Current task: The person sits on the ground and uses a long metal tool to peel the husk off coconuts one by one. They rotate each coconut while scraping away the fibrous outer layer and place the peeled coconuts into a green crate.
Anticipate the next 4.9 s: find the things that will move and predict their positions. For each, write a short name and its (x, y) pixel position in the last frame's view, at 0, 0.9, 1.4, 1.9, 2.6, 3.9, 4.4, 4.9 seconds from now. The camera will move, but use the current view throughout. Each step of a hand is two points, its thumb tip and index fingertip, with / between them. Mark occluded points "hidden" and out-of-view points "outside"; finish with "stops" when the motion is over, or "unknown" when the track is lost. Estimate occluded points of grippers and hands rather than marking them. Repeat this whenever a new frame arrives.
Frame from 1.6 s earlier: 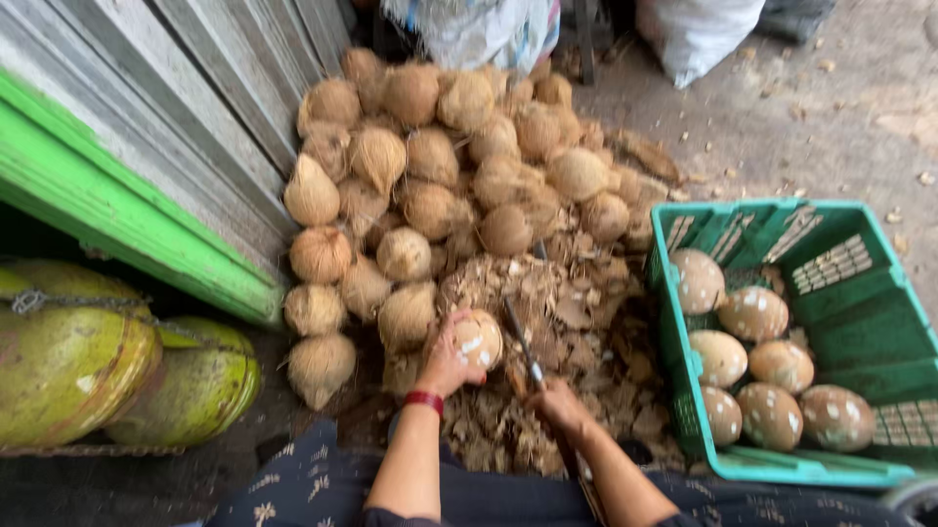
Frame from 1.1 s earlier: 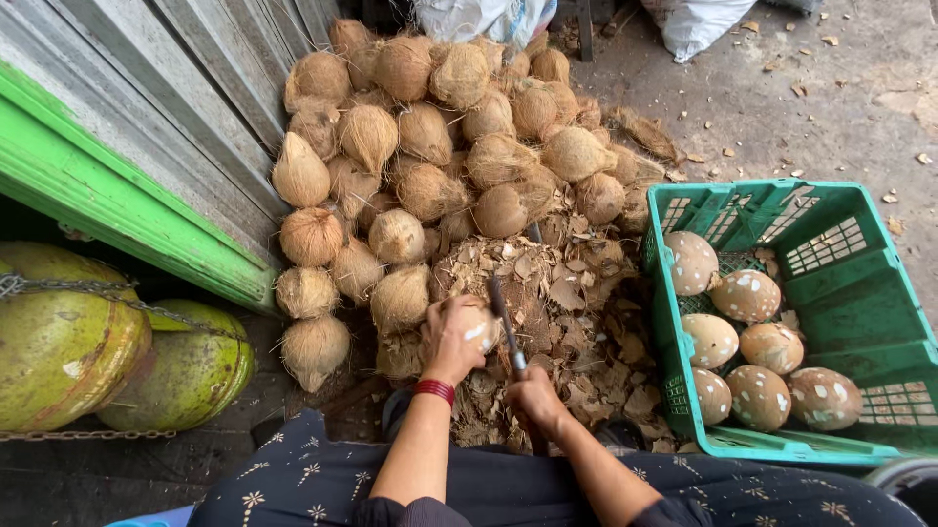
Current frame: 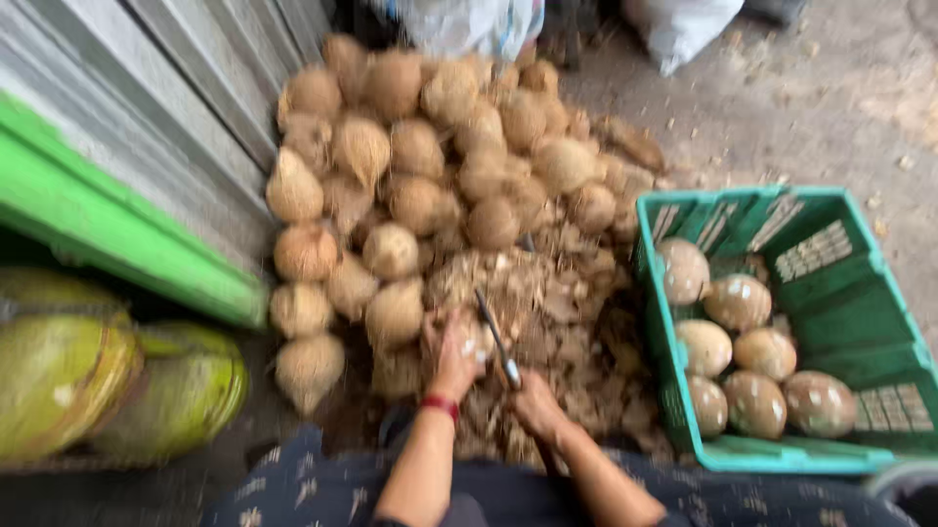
partly peeled coconut: (465, 341) (469, 339) (468, 333) (467, 329) (453, 334) (454, 330) (452, 324) (453, 338)
long metal machete: (509, 366) (518, 337) (520, 342) (508, 356) (520, 354) (514, 324) (501, 326) (510, 358)
left hand: (484, 370)/(457, 304) (491, 364)/(455, 305) (491, 358)/(449, 301) (496, 360)/(457, 305) (474, 364)/(436, 306) (477, 359)/(438, 304) (476, 351)/(423, 303) (476, 363)/(442, 294)
right hand: (506, 402)/(500, 391) (516, 386)/(520, 382) (513, 387)/(522, 384) (505, 401)/(511, 396) (518, 400)/(522, 392) (497, 371)/(511, 370) (495, 370)/(507, 370) (509, 403)/(517, 395)

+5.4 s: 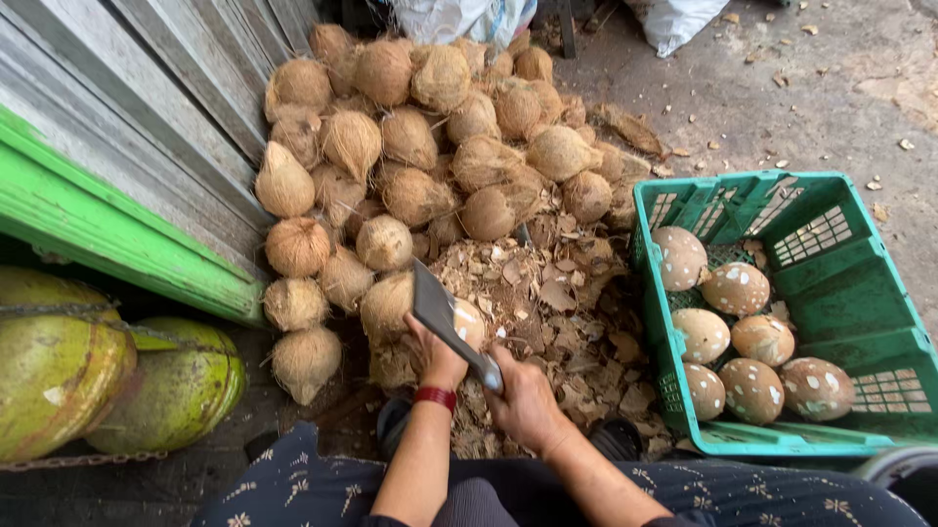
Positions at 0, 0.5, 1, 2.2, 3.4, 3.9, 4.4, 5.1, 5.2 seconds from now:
partly peeled coconut: (459, 326) (448, 324) (444, 322) (438, 326) (438, 325) (446, 331) (443, 335) (445, 332) (448, 339)
long metal machete: (466, 348) (486, 326) (478, 340) (460, 348) (493, 347) (497, 357) (483, 356) (489, 361) (492, 362)
left hand: (471, 340)/(448, 307) (460, 367)/(438, 302) (475, 353)/(439, 296) (460, 357)/(434, 302) (463, 351)/(425, 300) (475, 352)/(432, 301) (465, 359)/(416, 318) (469, 351)/(437, 304) (470, 341)/(439, 295)
right hand: (496, 383)/(496, 375) (491, 375)/(500, 371) (489, 391)/(492, 384) (479, 378)/(476, 371) (502, 391)/(494, 385) (501, 401)/(484, 382) (483, 401)/(488, 391) (494, 395)/(489, 384) (496, 396)/(493, 388)

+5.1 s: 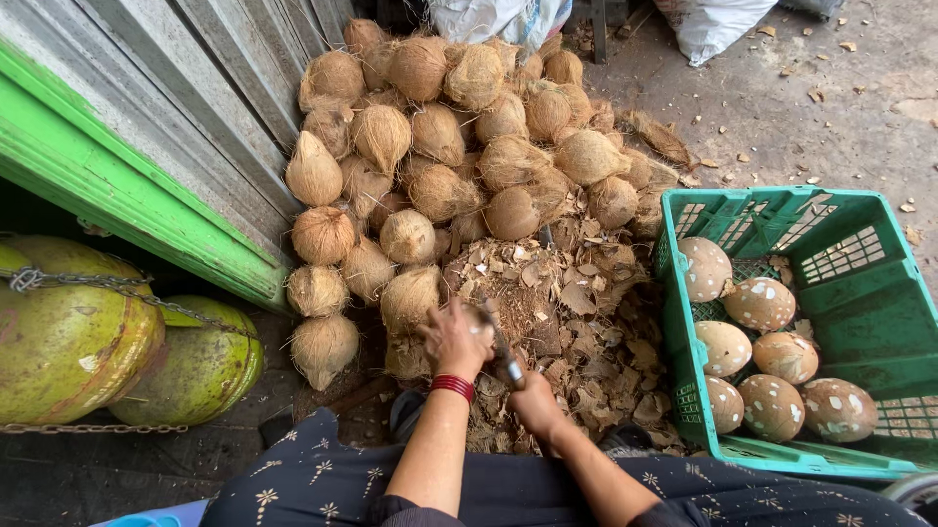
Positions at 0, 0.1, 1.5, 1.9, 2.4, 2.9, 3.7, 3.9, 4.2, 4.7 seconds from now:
partly peeled coconut: (465, 331) (468, 338) (480, 325) (477, 328) (480, 329) (465, 341) (474, 323) (478, 331) (480, 332) (486, 333)
long metal machete: (509, 363) (511, 363) (536, 346) (524, 340) (525, 334) (527, 369) (483, 335) (523, 354) (516, 351) (530, 361)
left hand: (488, 351)/(458, 303) (490, 341)/(462, 293) (501, 351)/(458, 283) (499, 343)/(462, 297) (500, 351)/(468, 308) (484, 364)/(467, 304) (491, 338)/(465, 298) (489, 348)/(470, 288) (481, 355)/(469, 299) (480, 343)/(489, 304)
right hand: (511, 397)/(507, 386) (513, 398)/(510, 390) (521, 392)/(526, 388) (510, 373)/(522, 378) (521, 384)/(532, 382) (522, 408)/(527, 404) (507, 389)/(517, 385) (518, 382)/(512, 390) (509, 399)/(523, 392) (520, 402)/(526, 398)

